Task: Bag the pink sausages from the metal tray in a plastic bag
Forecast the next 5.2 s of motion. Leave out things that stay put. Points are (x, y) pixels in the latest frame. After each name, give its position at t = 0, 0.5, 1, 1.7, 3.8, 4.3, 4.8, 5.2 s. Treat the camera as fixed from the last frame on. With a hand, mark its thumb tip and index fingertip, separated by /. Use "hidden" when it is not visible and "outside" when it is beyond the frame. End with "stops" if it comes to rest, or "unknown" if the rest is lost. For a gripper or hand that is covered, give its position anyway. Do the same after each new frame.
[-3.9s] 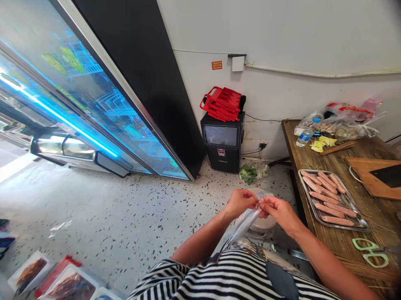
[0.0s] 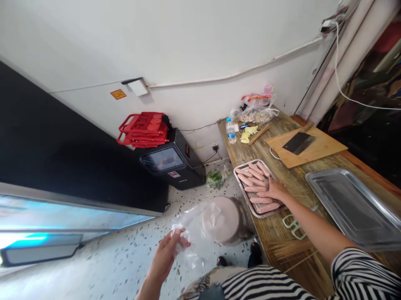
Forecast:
clear plastic bag: (197, 232) (199, 232) (198, 231) (199, 234) (204, 197) (200, 201) (254, 222) (336, 237)
bunch of skewered pink sausages: (254, 178) (254, 178) (256, 178) (257, 179) (234, 189) (242, 194) (256, 201) (333, 220)
left hand: (181, 230)/(186, 230) (184, 229)/(189, 231) (185, 228)/(190, 231) (185, 229)/(191, 232) (196, 184)/(198, 177) (214, 200)/(216, 191) (269, 204)/(273, 195) (336, 184)/(338, 189)

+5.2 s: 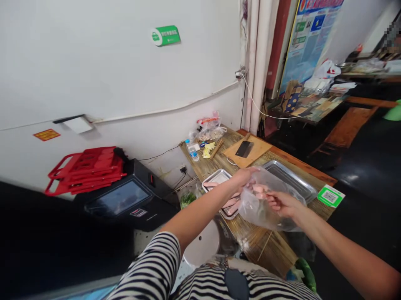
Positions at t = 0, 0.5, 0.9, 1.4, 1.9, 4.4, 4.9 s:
clear plastic bag: (266, 203) (251, 193) (272, 184) (287, 186) (284, 184) stops
bunch of skewered pink sausages: (259, 191) (266, 190) (275, 185) (289, 189) stops
bunch of skewered pink sausages: (231, 204) (231, 204) (231, 204) (231, 204) (231, 204) (233, 197) (232, 196)
left hand: (256, 168)/(260, 171) (244, 174)/(248, 165) (283, 158)/(278, 157) (306, 162)/(298, 162) (287, 163)/(288, 153) (186, 279)/(194, 266) (190, 276)/(198, 267)
right hand: (263, 192)/(267, 196) (274, 200)/(276, 201) (285, 204)/(283, 206) (285, 202)/(283, 206) (274, 208)/(273, 203) (248, 207)/(252, 205) (246, 207)/(249, 205)

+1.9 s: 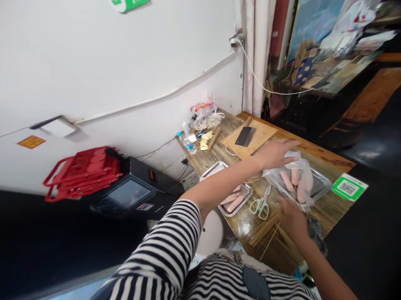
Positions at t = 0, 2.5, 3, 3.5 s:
left hand: (294, 159)/(296, 145) (186, 280)/(195, 265) (189, 278)/(198, 267) (196, 261)/(201, 249)
right hand: (278, 207)/(277, 201) (250, 204)/(253, 200) (247, 203)/(250, 200) (243, 201)/(246, 200)

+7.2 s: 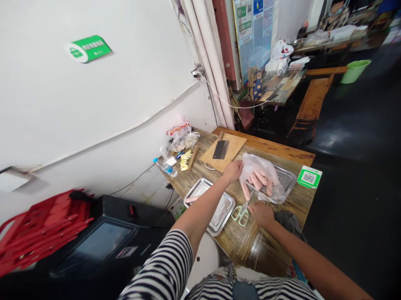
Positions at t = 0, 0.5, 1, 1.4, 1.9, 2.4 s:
single skewered pink sausage: (191, 200) (191, 200) (191, 200) (191, 200) (190, 199) (234, 201)
left hand: (243, 163)/(245, 167) (239, 157)/(241, 161) (239, 169)/(239, 162) (217, 215)/(219, 208) unknown
right hand: (250, 206)/(255, 207) (265, 203)/(266, 208) (278, 191)/(281, 186) (248, 209)/(248, 207) (201, 202)/(203, 198) (248, 218)/(248, 221)

